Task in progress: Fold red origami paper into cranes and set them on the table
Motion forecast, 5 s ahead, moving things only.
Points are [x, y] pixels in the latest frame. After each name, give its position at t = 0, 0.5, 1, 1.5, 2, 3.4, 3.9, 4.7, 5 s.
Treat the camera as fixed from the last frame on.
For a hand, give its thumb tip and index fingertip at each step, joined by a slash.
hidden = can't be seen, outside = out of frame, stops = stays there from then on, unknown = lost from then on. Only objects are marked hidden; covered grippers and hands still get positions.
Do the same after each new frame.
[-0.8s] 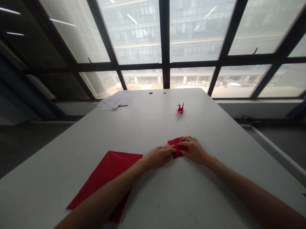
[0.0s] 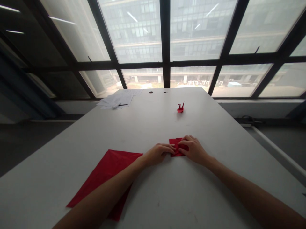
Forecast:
left hand: [168, 152]/[177, 155] [166, 152]/[176, 154] [167, 155]/[173, 159] [169, 158]/[176, 162] [170, 159]/[178, 162] [171, 158]/[178, 161] [170, 158]/[181, 159] stops
right hand: [180, 149]/[178, 146] [180, 149]/[177, 145] [180, 149]/[178, 146] [180, 147]/[180, 149] [180, 153]/[179, 150] [179, 152]/[179, 149] [180, 150]/[180, 148] [191, 142]/[184, 141] [194, 138]/[187, 136]

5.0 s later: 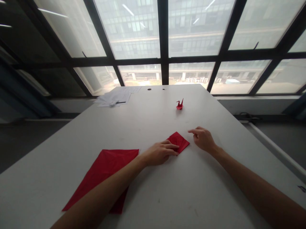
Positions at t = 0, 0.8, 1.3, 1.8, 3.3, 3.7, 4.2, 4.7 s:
partly folded red origami paper: [177, 142] [176, 144] [175, 148] stops
left hand: [170, 155]/[180, 156] [173, 154]/[180, 154] [173, 149]/[176, 146] [173, 146]/[174, 147] [172, 145]/[174, 147] [172, 145]/[174, 146] [173, 161]/[180, 159] [170, 157]/[177, 155]
right hand: [193, 135]/[186, 133] [180, 149]/[175, 145] [179, 154]/[174, 147] [179, 154]/[177, 150] [178, 158]/[177, 151] stops

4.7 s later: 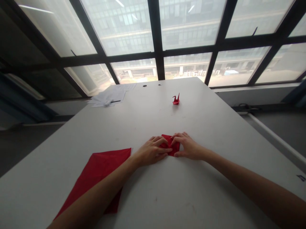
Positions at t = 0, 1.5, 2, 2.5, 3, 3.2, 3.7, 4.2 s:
left hand: [167, 154]/[174, 152] [166, 161]/[172, 152] [167, 163]/[173, 150] [168, 166]/[173, 150] [168, 164]/[173, 150] [168, 163]/[173, 151] [168, 162]/[173, 150] [168, 160]/[173, 150]
right hand: [175, 156]/[173, 147] [176, 149]/[172, 148] [174, 149]/[172, 146] [174, 145]/[170, 145] [175, 145]/[169, 146] [175, 146]/[169, 146] [176, 146]/[169, 144] [174, 145]/[167, 140]

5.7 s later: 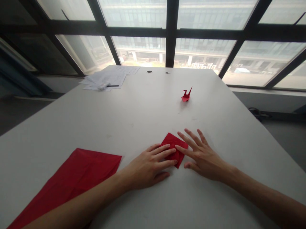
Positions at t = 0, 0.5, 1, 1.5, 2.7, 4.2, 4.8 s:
left hand: [170, 174]/[178, 163] [170, 174]/[179, 164] [169, 175]/[178, 163] [167, 178]/[176, 165] [168, 177]/[178, 158] [168, 179]/[178, 158] [164, 151]/[170, 138]
right hand: [184, 163]/[175, 146] [192, 199]/[177, 168] [185, 167]/[175, 154] [184, 169]/[175, 155] [185, 172]/[175, 158] [184, 183]/[174, 166] [184, 178]/[173, 166]

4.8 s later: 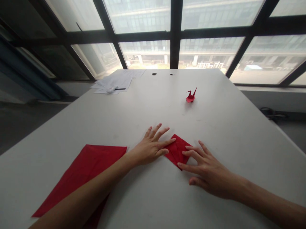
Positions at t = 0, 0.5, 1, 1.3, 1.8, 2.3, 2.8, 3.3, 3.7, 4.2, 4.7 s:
partly folded red origami paper: [177, 151] [179, 152] [178, 153] [176, 152] [178, 149] [176, 149] [177, 148] [178, 145] [179, 145] [173, 147] [171, 146]
left hand: [168, 153]/[174, 140] [176, 184]/[186, 155] [172, 154]/[179, 138] [170, 152]/[175, 149] [171, 156]/[173, 153] [166, 148]/[168, 150] [167, 147]/[172, 139] [176, 163]/[179, 159] [177, 164]/[179, 158] [171, 157]/[176, 148] [168, 155]/[174, 145]
right hand: [189, 180]/[178, 168] [188, 181]/[178, 167] [186, 152]/[177, 139] [188, 148]/[181, 150] [191, 145]/[183, 148] [182, 152]/[183, 148] [187, 144]/[185, 145] [185, 143]/[184, 139] [187, 140]/[187, 143] [185, 148]/[178, 149] [183, 154]/[175, 146]

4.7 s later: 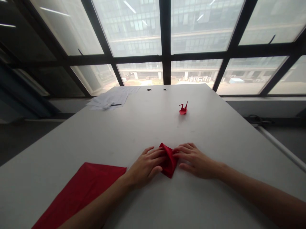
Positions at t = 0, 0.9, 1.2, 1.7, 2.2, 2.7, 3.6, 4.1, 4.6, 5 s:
partly folded red origami paper: [168, 160] [167, 160] [168, 160] [169, 158] [168, 159] [168, 158] [172, 159] [171, 158] [170, 158] [174, 163]
left hand: [164, 169]/[171, 158] [166, 171]/[171, 157] [166, 174]/[172, 158] [171, 180]/[167, 170] [169, 175]/[168, 166] [169, 174]/[173, 155] [168, 167]/[170, 166] [165, 161]/[171, 156] [164, 161]/[169, 157] [169, 170]/[172, 165]
right hand: [180, 167]/[172, 159] [180, 173]/[171, 160] [180, 168]/[173, 162] [181, 154]/[175, 154] [178, 160]/[173, 154] [179, 159]/[172, 156] [185, 160]/[180, 162] [182, 156]/[180, 156] [183, 154]/[179, 154] [184, 150]/[181, 147]

